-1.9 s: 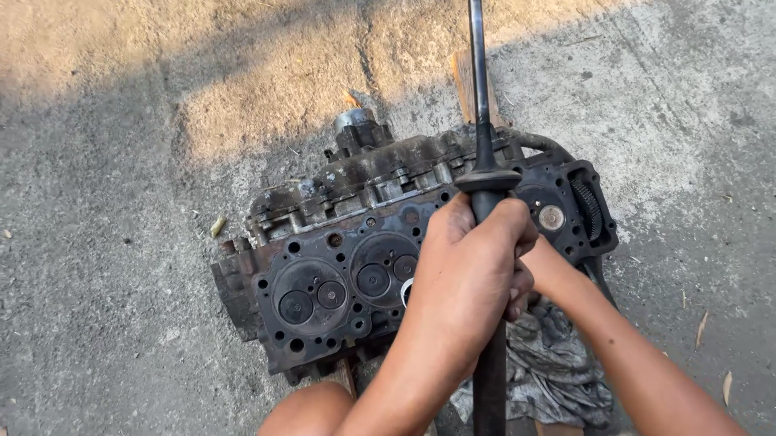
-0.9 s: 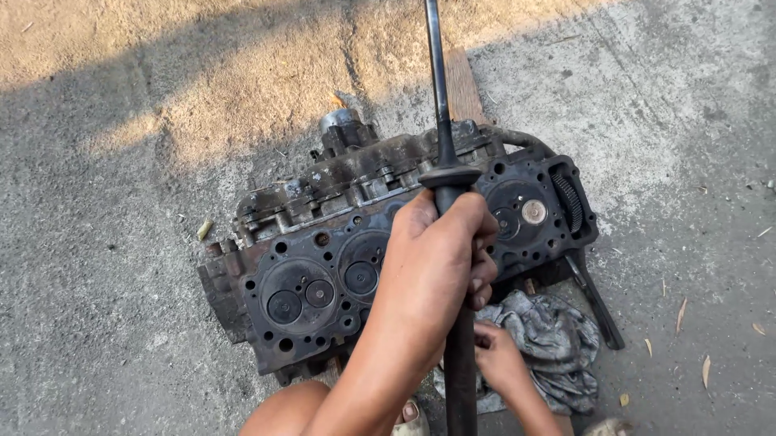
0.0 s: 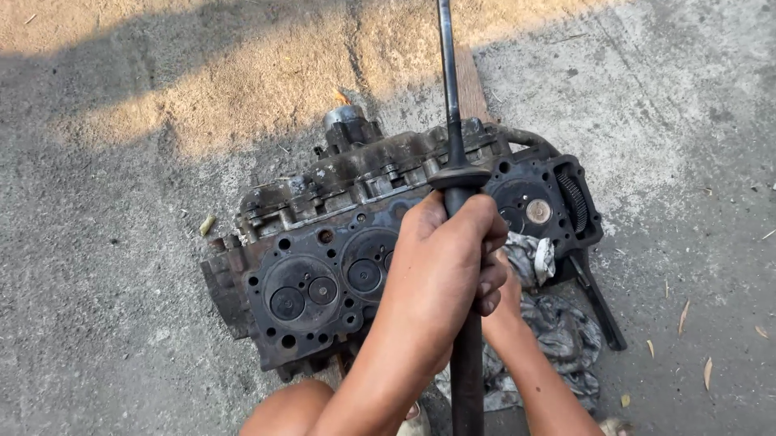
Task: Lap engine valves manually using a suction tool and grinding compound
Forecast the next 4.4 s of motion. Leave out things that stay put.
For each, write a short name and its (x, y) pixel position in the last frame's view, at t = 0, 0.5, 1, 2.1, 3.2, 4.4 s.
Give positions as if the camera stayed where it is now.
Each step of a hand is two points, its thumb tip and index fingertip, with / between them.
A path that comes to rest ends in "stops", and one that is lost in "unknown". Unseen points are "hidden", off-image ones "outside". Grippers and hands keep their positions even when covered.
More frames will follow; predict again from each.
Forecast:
black suction lapping tool: (466, 310) (474, 327) (487, 326) (488, 325) (492, 321) (490, 319)
steel engine valve: (452, 103) (470, 105) (494, 102) (483, 106) (491, 109) (495, 105)
dirty grey rag: (533, 309) (581, 347) (543, 354) (556, 356) (585, 337) (606, 342)
left hand: (488, 213)/(494, 232) (497, 222)/(505, 241) (518, 220)/(521, 236) (512, 222)/(518, 237) (512, 220)/(518, 241) (514, 216)/(521, 231)
right hand: (467, 266)/(473, 279) (473, 275)/(471, 277) (517, 407)/(498, 398) (513, 280)/(516, 278) (468, 268)/(473, 274) (457, 268)/(466, 279)

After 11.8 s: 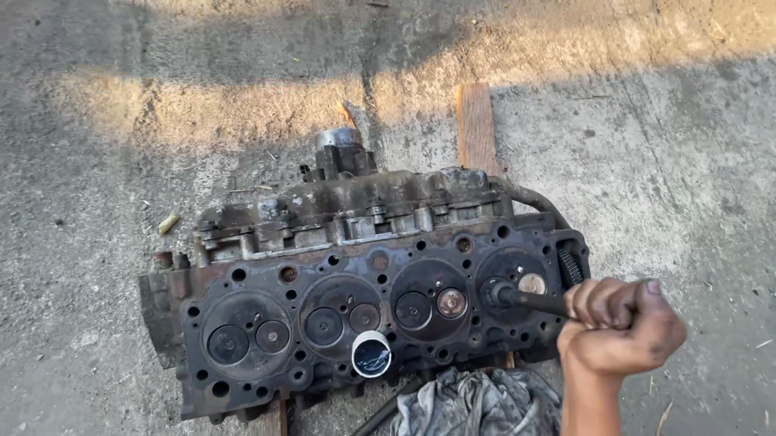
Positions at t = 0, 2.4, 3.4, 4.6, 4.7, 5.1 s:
black suction lapping tool: (560, 305) outside outside outside outside outside
steel engine valve: (492, 293) outside hidden outside outside outside
right hand: (650, 289)/(625, 327) outside unknown

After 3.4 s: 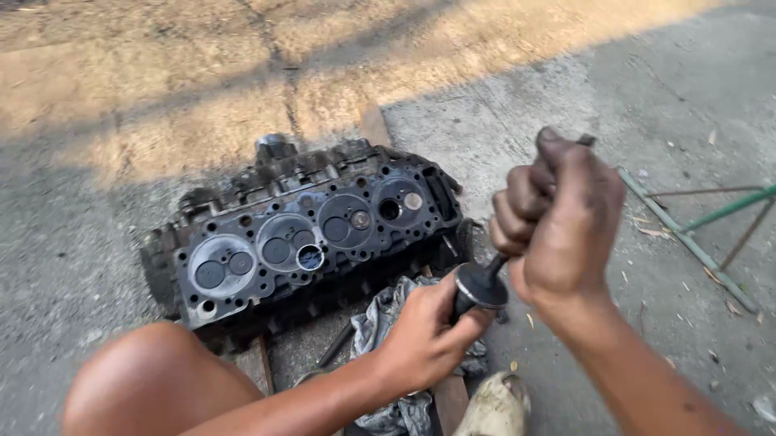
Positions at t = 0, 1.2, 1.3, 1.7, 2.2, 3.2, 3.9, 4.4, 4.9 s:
black suction lapping tool: (464, 308) (422, 290) (449, 336) (385, 328) (271, 241) (287, 213) stops
steel engine valve: (521, 236) (428, 219) (436, 211) (443, 232) (430, 268) (435, 253) (403, 277) (337, 301) (275, 303)
left hand: (482, 316)/(488, 307) (442, 285)/(439, 275) (468, 308)/(458, 301) (396, 316)/(384, 300) (278, 214)/(247, 197) (236, 204)/(223, 201) (140, 299)/(182, 303) (147, 301)/(199, 302) (154, 293)/(211, 296)
right hand: (551, 146)/(562, 199) (403, 171)/(425, 200) (401, 162)/(422, 187) (415, 226)/(426, 242) (398, 282)/(412, 283) (408, 274)/(419, 268) (382, 284)/(392, 295) (316, 309)/(333, 321) (256, 307)/(271, 316)

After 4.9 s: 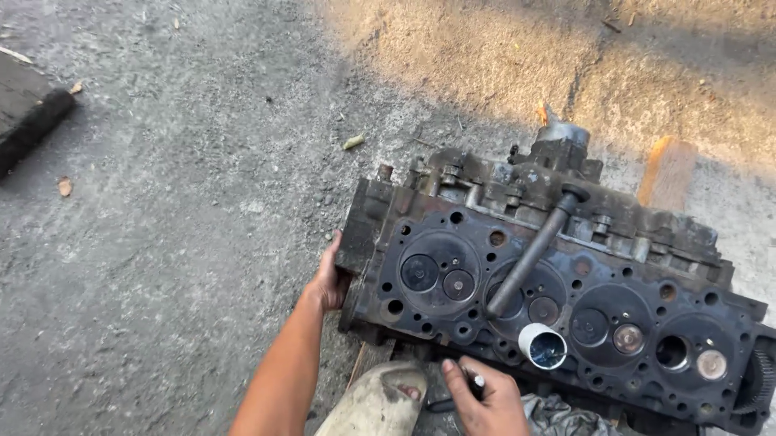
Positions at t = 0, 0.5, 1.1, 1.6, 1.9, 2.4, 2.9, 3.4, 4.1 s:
steel engine valve: (475, 384) (467, 365) (472, 367) (493, 380) (487, 379) (465, 352) (447, 360) (444, 363) (457, 339)
steel engine valve: (420, 271) (420, 271) (420, 271) (420, 271) (420, 271) (420, 271) (420, 271) (420, 271) (409, 287)
left hand: (338, 228)/(376, 255) (338, 236)/(367, 247) (347, 242)/(366, 246) (343, 245)/(360, 250) (342, 245)/(363, 252) (341, 244)/(368, 254) (344, 245)/(374, 259) (339, 250)/(366, 259) (341, 251)/(364, 259)
right hand: (450, 368)/(460, 393) (444, 350)/(450, 377) (449, 350)/(450, 378) (465, 358)/(461, 381) (460, 358)/(457, 380) (424, 334)/(422, 271) (402, 334)/(422, 275) (410, 337)/(414, 280) (397, 300)/(428, 273)

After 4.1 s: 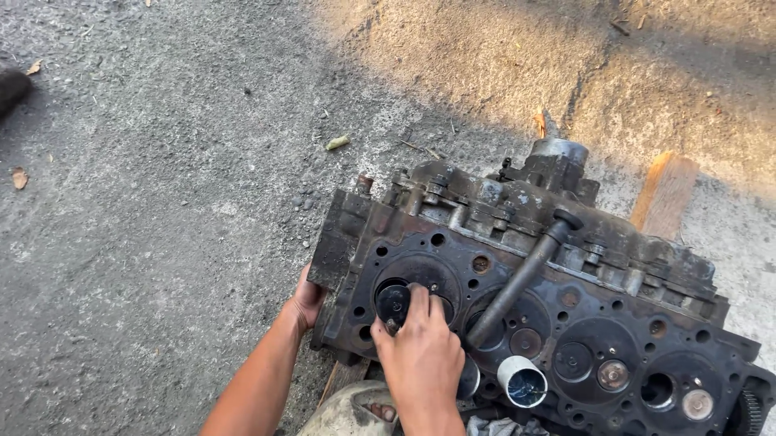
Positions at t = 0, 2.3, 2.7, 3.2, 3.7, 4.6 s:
steel engine valve: (443, 369) outside outside outside outside outside
steel engine valve: (395, 304) outside outside outside outside outside
left hand: (327, 255)/(352, 265) outside outside outside outside outside
right hand: (381, 323)/(416, 294) outside outside outside outside outside

